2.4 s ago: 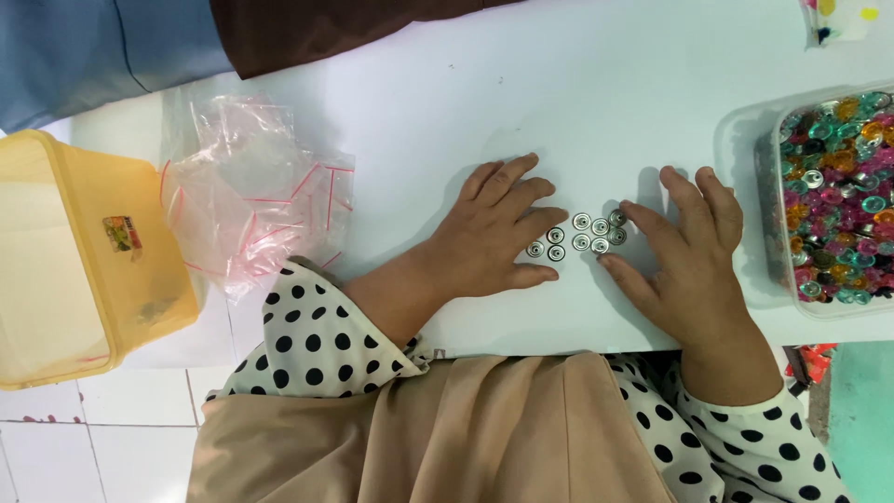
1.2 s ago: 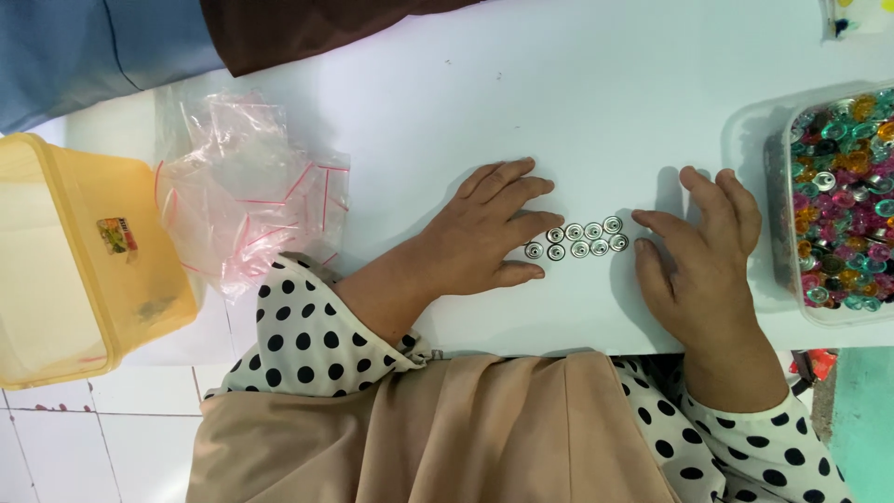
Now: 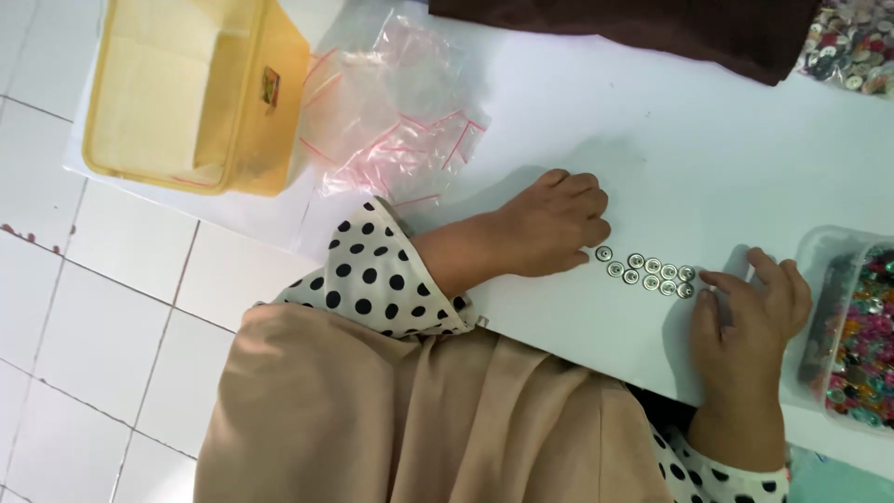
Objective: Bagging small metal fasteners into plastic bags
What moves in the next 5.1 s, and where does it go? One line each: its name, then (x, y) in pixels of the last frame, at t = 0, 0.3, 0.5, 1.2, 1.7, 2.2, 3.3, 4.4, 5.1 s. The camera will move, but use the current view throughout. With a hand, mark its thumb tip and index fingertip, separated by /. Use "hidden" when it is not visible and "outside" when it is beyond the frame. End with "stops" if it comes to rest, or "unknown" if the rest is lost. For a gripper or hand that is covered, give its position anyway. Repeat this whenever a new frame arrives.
small clear zip bag: hidden hidden hidden hidden hidden (503, 216) (650, 222) (629, 186) (634, 204)
round silver fastener: (603, 254) (604, 255) (609, 260) hidden hidden hidden hidden (638, 264) (638, 264)
left hand: (580, 255)/(586, 237) (598, 233)/(586, 242) (586, 245)/(589, 245) (379, 312)/(390, 295) (379, 306)/(381, 289) (489, 238)/(538, 137) (640, 261)/(656, 180) (644, 214)/(652, 162) (640, 238)/(656, 184)
right hand: (715, 291)/(708, 279) (701, 292)/(701, 275) (704, 296)/(705, 283) (434, 256)/(432, 246) (348, 144)/(348, 146) (547, 239)/(547, 247) (620, 245)/(707, 176) (667, 233)/(667, 230) (688, 332)/(688, 313)

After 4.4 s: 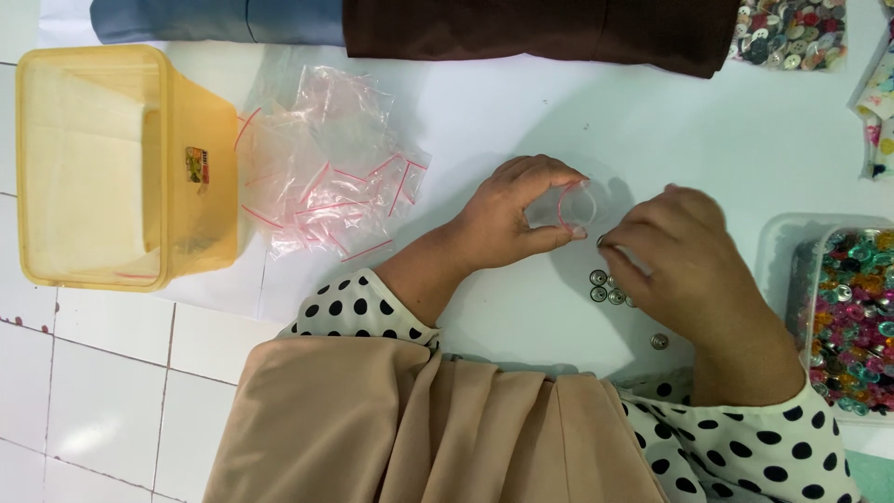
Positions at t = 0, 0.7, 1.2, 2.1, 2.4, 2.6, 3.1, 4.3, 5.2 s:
small clear zip bag: (562, 208) (571, 225) (573, 232) (563, 216) (567, 225) (575, 237) (563, 218) (567, 227) (571, 231)
round silver fastener: (603, 273) (603, 273) (603, 273) (603, 273) (603, 273) (603, 273) hidden hidden (627, 276)
round silver fastener: (598, 277) (598, 277) (598, 277) (636, 255) (652, 245) (585, 241) hidden hidden hidden
left hand: (581, 234)/(579, 183) (582, 258)/(589, 202) (577, 262)/(590, 210) (576, 243)/(585, 189) (579, 253)/(587, 198) (587, 265)/(598, 209) (579, 251)/(586, 194) (581, 256)/(592, 202) (584, 265)/(597, 209)
right hand: (608, 249)/(607, 247) (645, 343)/(644, 323) (642, 313)/(627, 307) (588, 273)/(584, 276) (642, 243)/(641, 258) (609, 242)/(610, 242) (600, 282)/(606, 292) (608, 278)/(605, 276) (636, 274)/(642, 275)

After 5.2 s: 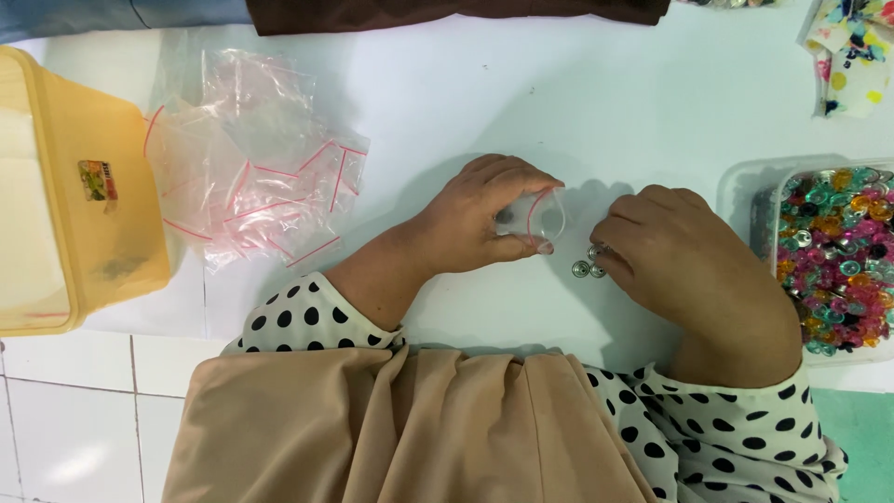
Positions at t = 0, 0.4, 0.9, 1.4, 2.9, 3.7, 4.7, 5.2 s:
small clear zip bag: (532, 215) (534, 220) (538, 231) (531, 222) (531, 227) (530, 224) (517, 213) (536, 249)
round silver fastener: (595, 253) (594, 250) (561, 243) hidden hidden hidden hidden hidden
round silver fastener: (580, 268) (580, 268) (580, 268) (580, 268) (598, 228) hidden hidden hidden
left hand: (548, 249)/(556, 189) (549, 250)/(556, 195) (552, 260)/(561, 207) (547, 255)/(554, 196) (547, 259)/(552, 206) (546, 253)/(555, 200) (537, 234)/(537, 182) (545, 284)/(560, 229)
right hand: (603, 251)/(609, 252) (595, 248)/(605, 252) (572, 254)/(582, 231) (609, 254)/(619, 258) (598, 243)/(600, 241) (606, 278)/(598, 268) (548, 251)/(547, 252) (566, 263)/(561, 252)

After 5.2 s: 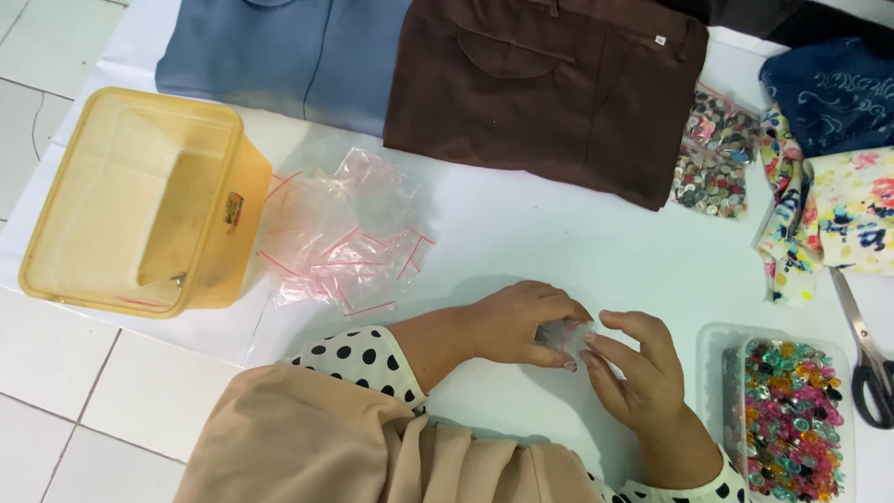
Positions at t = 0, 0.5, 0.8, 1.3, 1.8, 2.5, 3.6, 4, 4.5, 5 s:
small clear zip bag: (564, 337) (556, 307) (557, 311) (569, 336) (571, 340) (584, 332) (600, 296) (597, 302) (599, 286) (602, 284)
left hand: (569, 367)/(585, 325) (564, 334)/(572, 288) (562, 339)/(569, 299) (572, 366)/(589, 323) (577, 372)/(595, 324) (585, 344)/(601, 335) (583, 322)/(592, 306) (584, 339)/(601, 292) (586, 327)/(600, 292) (584, 310)/(593, 296)
right hand: (592, 350)/(592, 337) (560, 383)/(553, 359) (563, 366)/(557, 363) (620, 376)/(616, 371) (620, 346)/(611, 332) (621, 330)/(621, 330) (599, 335)/(599, 310) (606, 333)/(610, 316) (602, 337)/(607, 327) (603, 333)/(613, 332)

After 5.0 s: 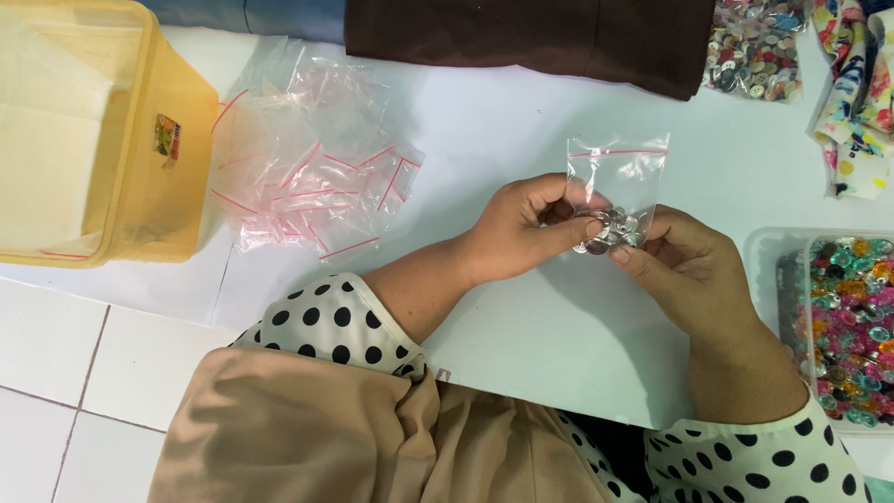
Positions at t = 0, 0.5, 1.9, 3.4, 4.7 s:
small clear zip bag: (615, 193) (621, 209) (621, 231) (602, 227) outside
left hand: (594, 227)/(605, 208) (597, 244)/(609, 218) (589, 228)/(600, 225) (593, 216)/(606, 226) outside
right hand: (619, 254)/(632, 251) (620, 251)/(620, 245) (628, 240)/(633, 224) (657, 222)/(661, 223) outside

